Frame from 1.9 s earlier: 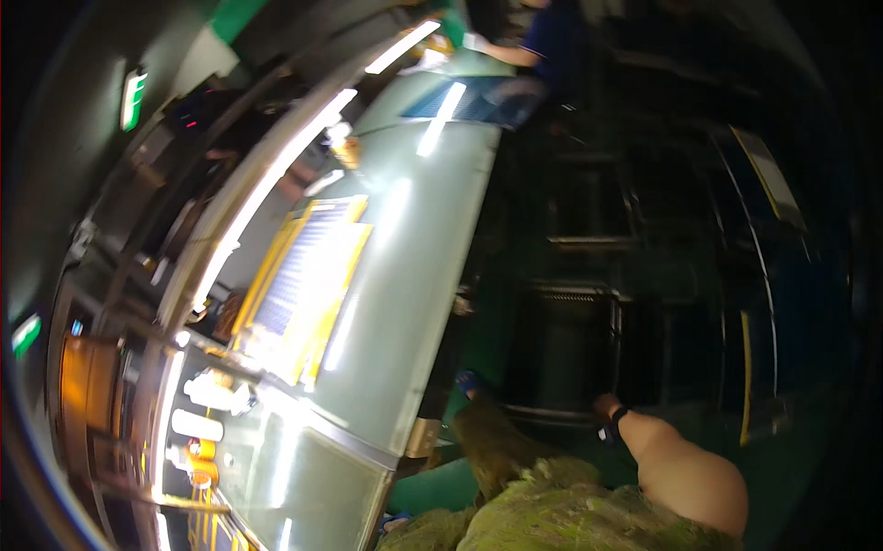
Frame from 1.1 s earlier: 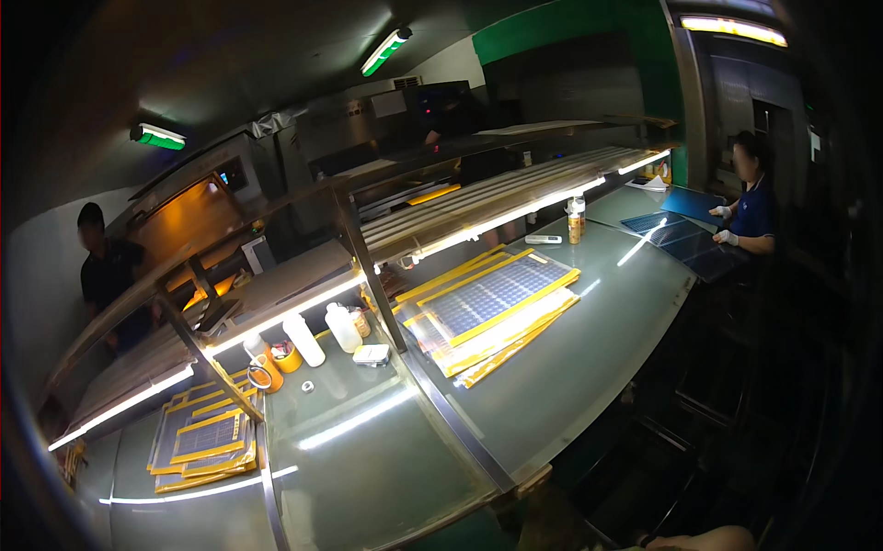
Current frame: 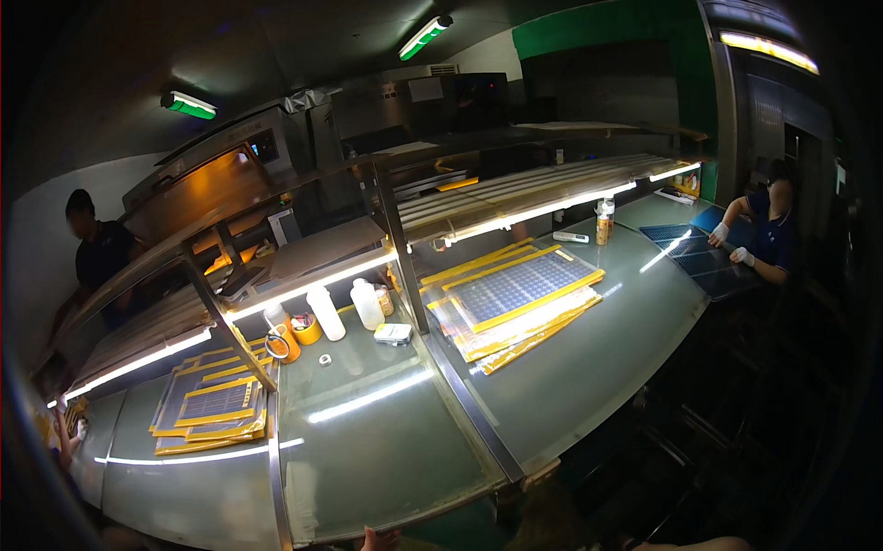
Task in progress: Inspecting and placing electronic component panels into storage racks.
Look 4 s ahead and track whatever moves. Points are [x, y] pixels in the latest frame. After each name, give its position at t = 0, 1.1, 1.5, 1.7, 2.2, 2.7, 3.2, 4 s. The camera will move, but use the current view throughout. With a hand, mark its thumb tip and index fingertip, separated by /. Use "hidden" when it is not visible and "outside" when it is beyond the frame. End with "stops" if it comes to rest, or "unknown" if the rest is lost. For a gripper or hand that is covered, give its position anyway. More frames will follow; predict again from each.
right hand: [599, 540]/[598, 534] outside/[590, 545] outside/[588, 550] outside outside outside outside/[588, 550] [600, 549]/[595, 542]

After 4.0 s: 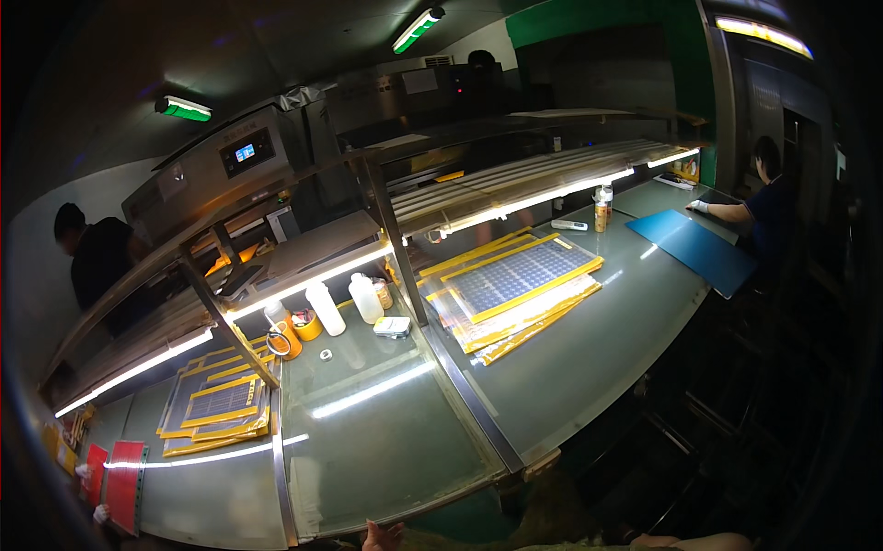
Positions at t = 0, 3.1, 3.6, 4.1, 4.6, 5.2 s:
left hand: [367, 523]/[387, 522] [369, 521]/[392, 518] [370, 519]/[390, 516] [338, 485]/[344, 487] [357, 485]/[348, 477] [357, 486]/[347, 476]

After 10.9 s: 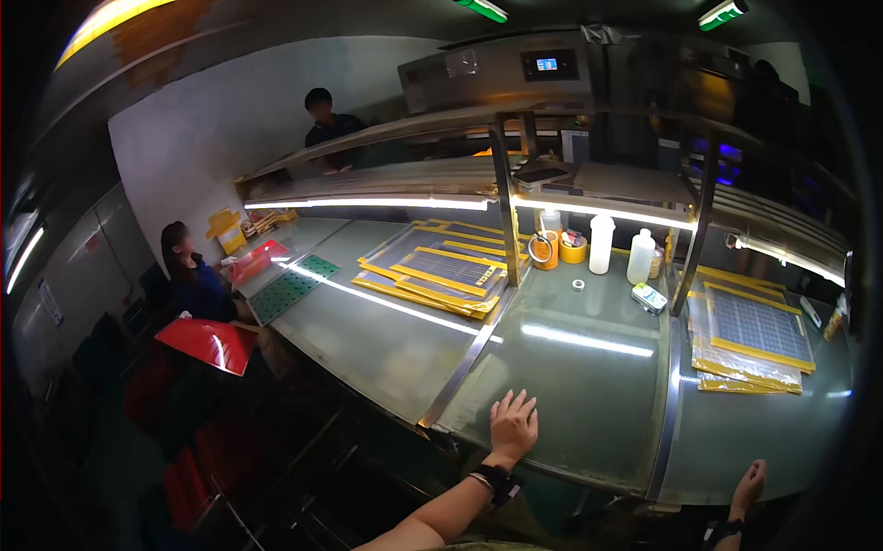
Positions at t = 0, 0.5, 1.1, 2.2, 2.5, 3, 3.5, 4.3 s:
transparent film with black circuit pattern: hidden hidden hidden [761, 209] [767, 219] [786, 335] [743, 440] [723, 435]
blue circuit panel: hidden hidden hidden [761, 209] [767, 219] [786, 335] [743, 440] [723, 435]
left hand: [535, 412]/[533, 398] [535, 412]/[534, 398] [540, 412]/[539, 398] [521, 416]/[521, 404] [521, 415]/[521, 403] [523, 415]/[524, 403] [517, 408]/[520, 395] [517, 398]/[498, 393]
right hand: [756, 467]/[756, 467] [757, 466]/[756, 467] [758, 473]/[759, 471] [793, 242]/[781, 256] [781, 253]/[778, 253] [791, 436]/[789, 427] [724, 518]/[713, 522] outside

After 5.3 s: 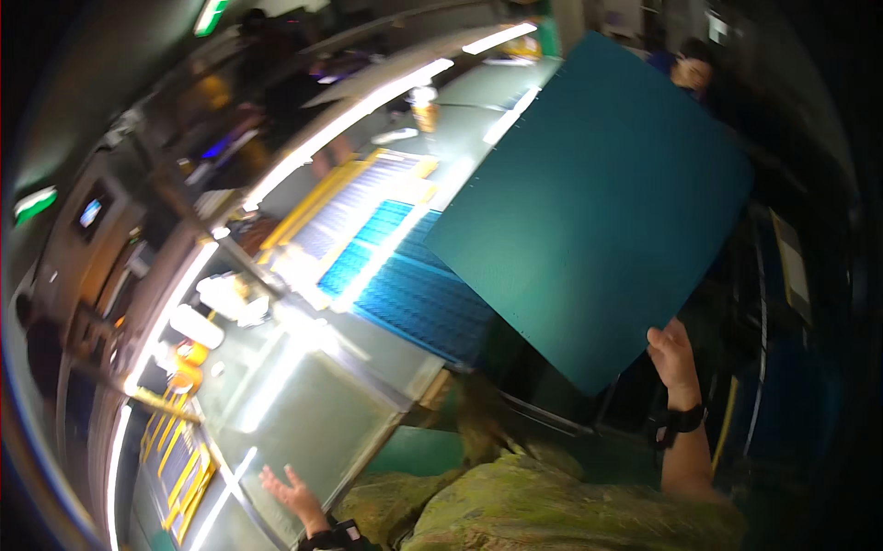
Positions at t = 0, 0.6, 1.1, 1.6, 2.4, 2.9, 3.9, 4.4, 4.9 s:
transparent film with black circuit pattern: [411, 287] [411, 287] [411, 287] [421, 257] [415, 271] [420, 281] [336, 185] [370, 326] [308, 417]
blue circuit panel: [411, 287] [411, 287] [411, 287] [421, 257] [420, 271] [421, 281] [399, 281] [379, 297] [379, 297]
blue circuit panel: [596, 209] [339, 370] [331, 434] [328, 432] [307, 442] stops
left hand: [287, 468]/[264, 464] [287, 485]/[300, 470] [270, 513]/[283, 509] [260, 489]/[252, 495] [432, 337]/[405, 311] [430, 337]/[407, 312] [443, 344]/[406, 310] [258, 388]/[292, 382] [286, 506]/[289, 502]
right hand: [661, 329]/[653, 317] [403, 458]/[394, 453] [474, 374]/[462, 345] [473, 311]/[458, 303] [486, 356]/[476, 329] [477, 379]/[468, 360] [426, 146]/[421, 151] [494, 291]/[494, 292] [442, 387]/[445, 389]

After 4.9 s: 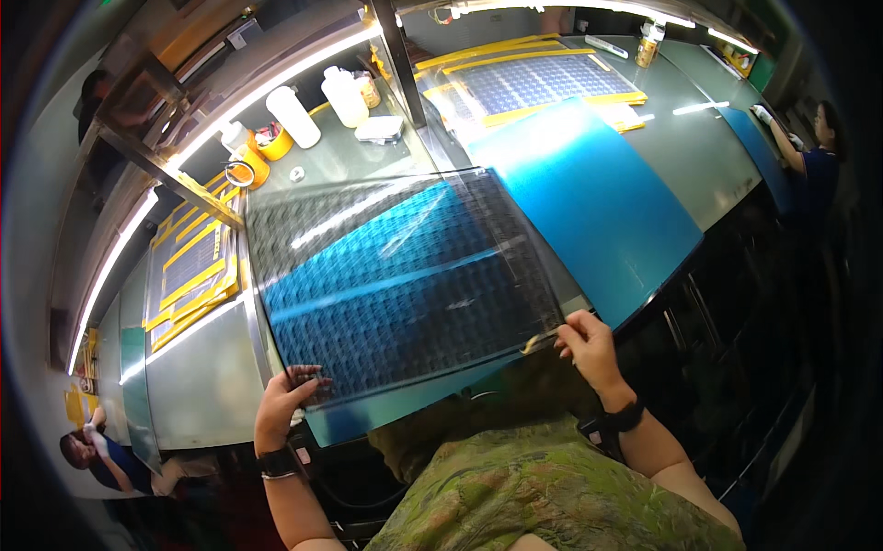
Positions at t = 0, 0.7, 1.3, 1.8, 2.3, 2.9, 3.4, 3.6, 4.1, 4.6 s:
transparent film with black circuit pattern: [396, 282] [389, 311] [390, 311] [388, 314] [385, 317] [399, 313] [398, 310] [397, 310] [386, 312] [386, 312]
left hand: [312, 374]/[316, 368] [285, 343]/[287, 340] [290, 340]/[292, 338] [280, 312]/[266, 303] [281, 309]/[280, 285] [302, 309]/[278, 287] [300, 311]/[275, 289] [299, 312]/[274, 289] [297, 312]/[272, 294] [362, 443]/[323, 424]
right hand: [562, 327]/[563, 330] [544, 334]/[553, 337] [546, 333]/[555, 334] [551, 331]/[557, 323] [554, 328]/[560, 319] [482, 243]/[468, 204] [452, 210]/[446, 180] [451, 211]/[444, 179] [528, 312]/[516, 268] [557, 348]/[547, 305]

